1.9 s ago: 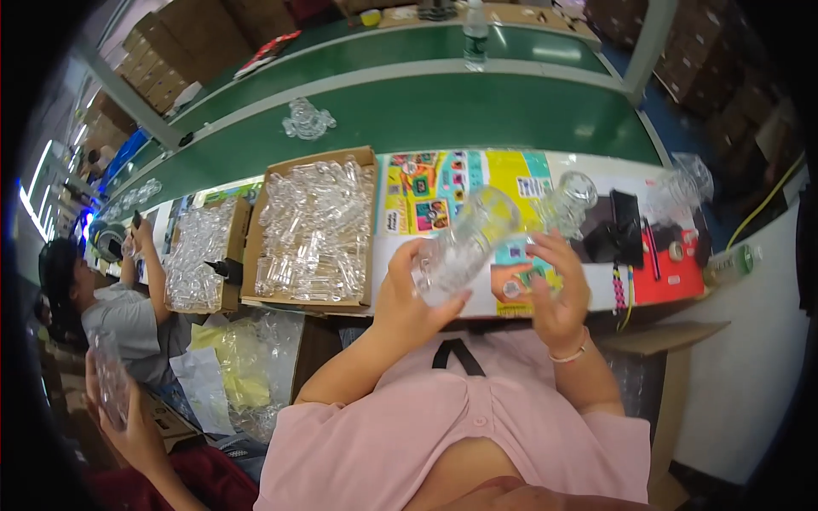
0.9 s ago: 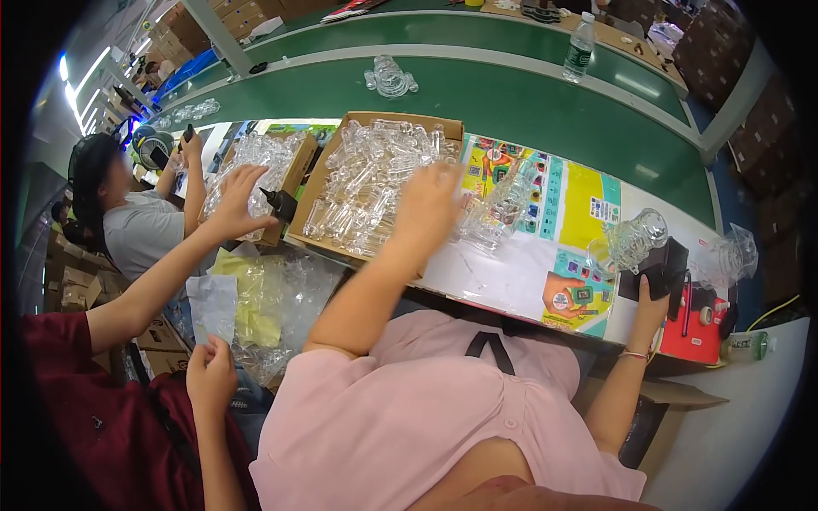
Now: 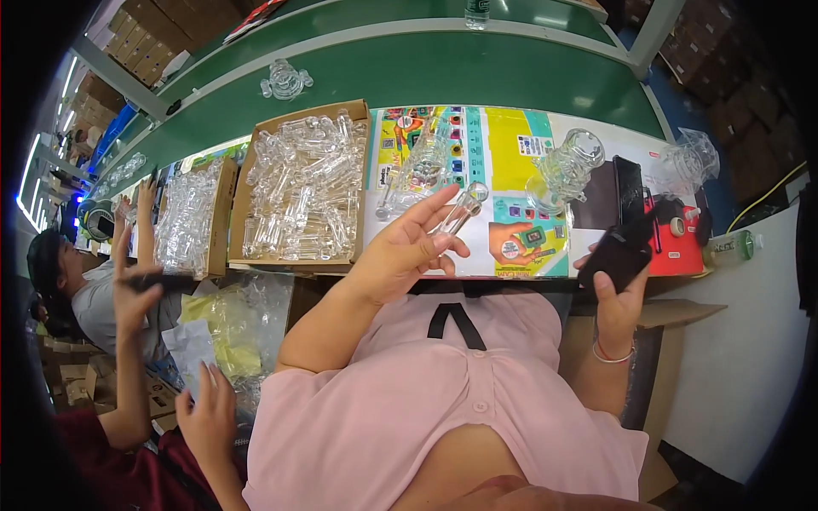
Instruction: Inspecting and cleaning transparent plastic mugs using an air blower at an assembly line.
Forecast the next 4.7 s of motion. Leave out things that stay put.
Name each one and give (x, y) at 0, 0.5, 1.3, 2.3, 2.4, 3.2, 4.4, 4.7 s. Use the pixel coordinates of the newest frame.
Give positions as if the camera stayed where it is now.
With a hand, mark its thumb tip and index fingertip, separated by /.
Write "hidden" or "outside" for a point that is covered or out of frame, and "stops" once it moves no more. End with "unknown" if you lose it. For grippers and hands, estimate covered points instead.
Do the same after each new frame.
black squeeze bottle with nozzle: (617, 258) (597, 273) (621, 312) (613, 306) (613, 306) (588, 367) (559, 386) (588, 361)
small clear plastic arm piece: (460, 213) (498, 244) (514, 265) (514, 269) (514, 270) (488, 280) stops
left hand: (449, 238)/(459, 199) (484, 259)/(485, 231) (493, 295)/(491, 260) (489, 295)/(498, 267) (489, 296)/(498, 268) (492, 309)/(491, 258) (487, 306)/(489, 256) (483, 302)/(487, 257)
right hand: (603, 272)/(622, 235) (595, 295)/(630, 253) (653, 306)/(643, 253) (641, 309)/(632, 258) (640, 310)/(633, 259) (557, 403)/(620, 368) (538, 430)/(593, 399) (562, 387)/(622, 357)

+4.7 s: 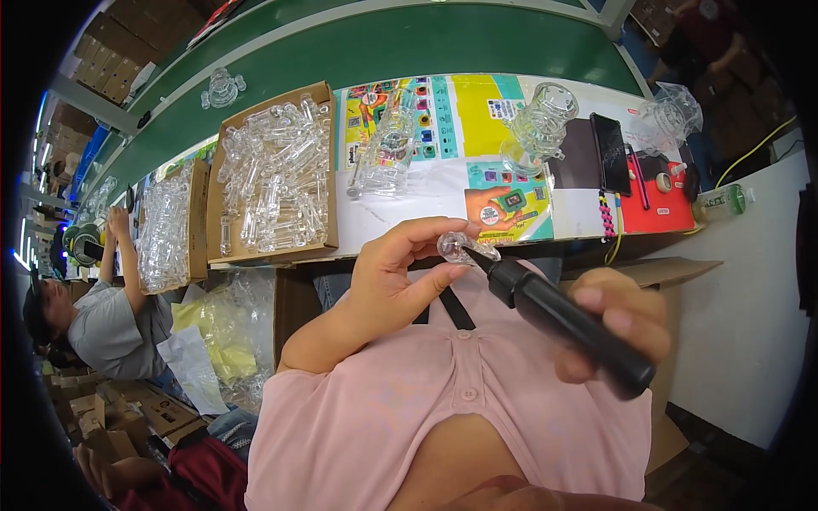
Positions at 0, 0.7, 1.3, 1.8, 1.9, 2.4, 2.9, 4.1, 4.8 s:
clear plastic figure-shaped mug body: (386, 151) (386, 151) (386, 151) (386, 151) (386, 151) (386, 151) (424, 177) (429, 216) (487, 388)
black squeeze bottle with nozzle: (575, 327) (648, 155) (590, 138) stops
small clear plastic arm piece: (463, 248) (472, 235) (464, 227) (462, 223) (475, 229) (459, 211) (466, 211) (491, 252) (512, 252)
left hand: (460, 270)/(459, 222) (453, 229)/(452, 197) (455, 208)/(465, 202) (453, 207)/(461, 205) (463, 213)/(471, 211) (397, 159)/(376, 136) (411, 186)/(393, 166) (438, 299)/(378, 187) (455, 388)/(488, 351)
right hand: (551, 358)/(616, 321) (654, 170)/(649, 152) (574, 142)/(594, 135) (638, 175)/(663, 170) (604, 206)/(621, 175) (474, 185)/(471, 175) (481, 179)/(469, 181) (496, 262)/(499, 215) (538, 390)/(473, 350)

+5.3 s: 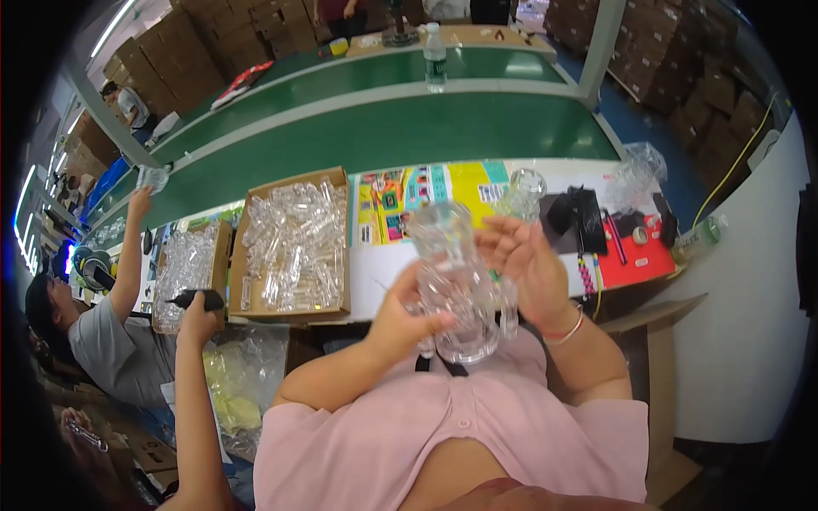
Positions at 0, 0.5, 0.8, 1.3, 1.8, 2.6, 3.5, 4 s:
clear plastic figure-shaped mug body: (454, 281) (430, 325) (451, 333) (457, 412) (461, 390) (401, 151) (354, 146) (354, 146)
black squeeze bottle with nozzle: (561, 213) (561, 213) (561, 213) (561, 213) (561, 213) (561, 213) (585, 215) (584, 211)
small clear plastic arm piece: (507, 307) (482, 285) (471, 272) hidden hidden (431, 164) (375, 145) (375, 145)
left hand: (456, 321)/(443, 260) (426, 323)/(425, 273) (434, 349)/(439, 337) (456, 426)/(499, 368) (459, 416)/(491, 363) (407, 163)/(404, 161) (215, 283)/(209, 278) (193, 309)/(184, 313)
right hand: (536, 227)/(488, 225) (495, 298)/(486, 276) (490, 314)/(486, 291) (527, 425)/(471, 386) (513, 362)/(462, 364) (518, 311)/(517, 285) (578, 222)/(593, 213) (569, 215)/(582, 211)

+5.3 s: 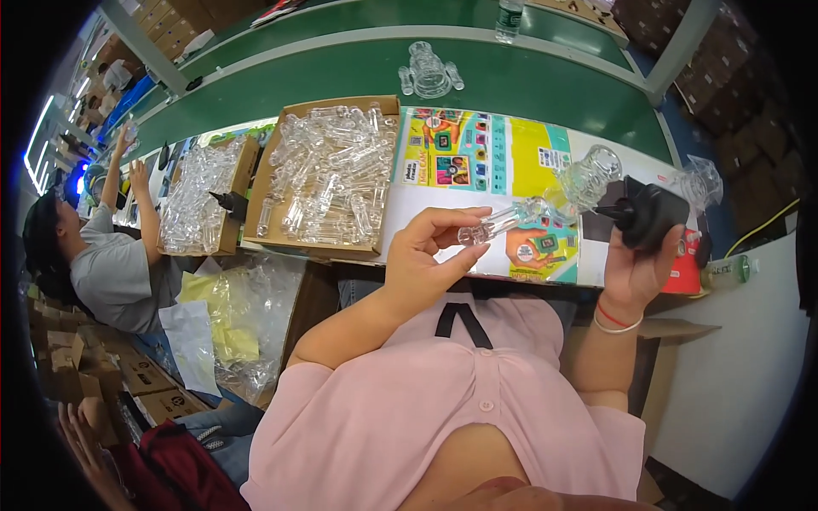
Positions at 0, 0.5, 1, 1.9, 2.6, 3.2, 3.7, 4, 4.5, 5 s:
black squeeze bottle with nozzle: (649, 215) (624, 278) (601, 299) (610, 295) (583, 352) (578, 348) (596, 322) (630, 243) (637, 209) (622, 207)
small clear plastic arm piece: (501, 222) (516, 239) (516, 236) (504, 254) (495, 297) (489, 284) (489, 272) (498, 269) (510, 265) (544, 253)
left hand: (482, 251)/(476, 221) (489, 285)/(479, 253) (487, 280)/(479, 251) (484, 283)/(492, 255) (481, 296)/(479, 252) (480, 292)/(474, 249) (482, 290)/(475, 257) (488, 287)/(483, 251) (514, 243)/(516, 228) (549, 234)/(551, 229)
right hand: (680, 238)/(664, 204) (655, 299)/(642, 235) (594, 344)/(626, 276) (600, 335)/(625, 270) (561, 409)/(608, 359) (551, 403)/(599, 355) (586, 370)/(618, 319) (664, 239)/(662, 203) (633, 201)/(643, 190) (643, 247)/(665, 228)

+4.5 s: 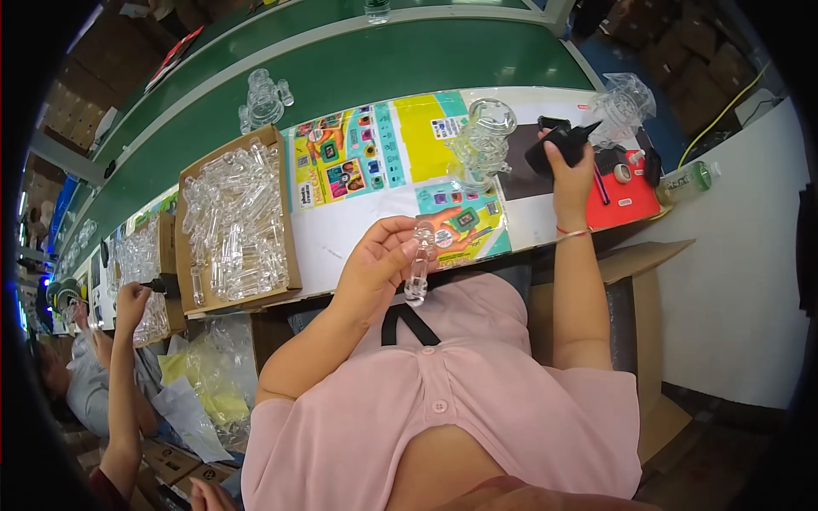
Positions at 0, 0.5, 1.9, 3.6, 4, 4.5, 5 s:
clear plastic figure-shaped mug body: (481, 144) (481, 144) (426, 217) (355, 297) (334, 205) (359, 199) (357, 192)
black squeeze bottle with nozzle: (557, 149) (537, 155) stops
small clear plastic arm piece: (418, 264) (455, 238) (481, 256) (420, 252) (391, 244) (356, 235) (331, 228)
left hand: (413, 242)/(414, 223) (453, 216)/(458, 207) (432, 302)/(402, 202) (377, 294)/(370, 241) (384, 277)/(319, 220) (340, 239)/(317, 204) (211, 229)/(199, 220)
right hand: (550, 143)/(560, 127) (571, 194)/(594, 163) (494, 262)/(493, 219) (429, 258)/(414, 239) (409, 272)/(418, 201) (389, 200)/(397, 166) (566, 190)/(580, 170)

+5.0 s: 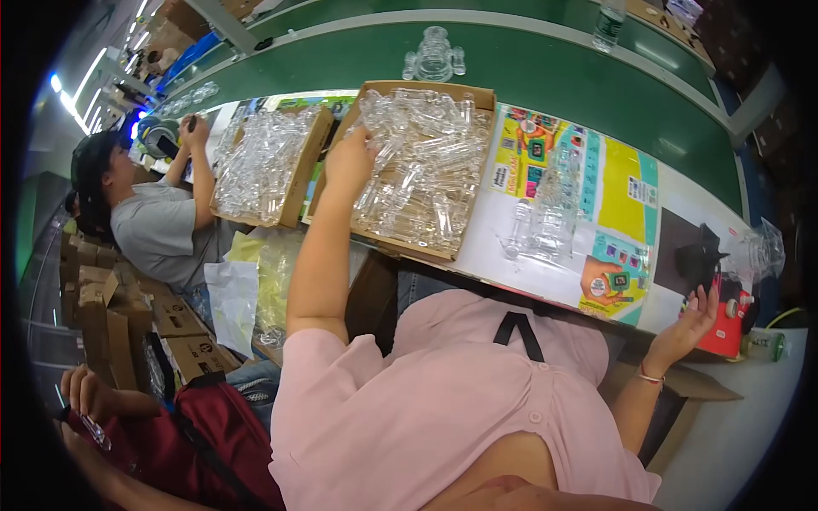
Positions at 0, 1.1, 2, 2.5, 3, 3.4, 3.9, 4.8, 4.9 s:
black squeeze bottle with nozzle: (695, 262) (677, 263) (694, 339) (673, 364) (682, 350) (664, 368) (641, 410) (643, 391) (665, 366)
small clear plastic arm piece: hidden (560, 235) (611, 293) (610, 289) (602, 293) (590, 287) (572, 303) stops
left hand: (377, 152)/(366, 137) (530, 248)/(532, 220) (574, 324)/(581, 286) (574, 323)/(581, 289) (570, 317)/(580, 288) (570, 310)/(587, 289) (568, 327)/(573, 273) (564, 317)/(564, 286) (556, 312)/(560, 286)
right hand: (698, 301)/(713, 290) (665, 275)/(683, 254) (719, 360)/(714, 301) (678, 391)/(688, 332) (691, 373)/(687, 321) (648, 377)/(680, 340) (614, 437)/(665, 396) (609, 408)/(663, 379) (647, 376)/(694, 335)

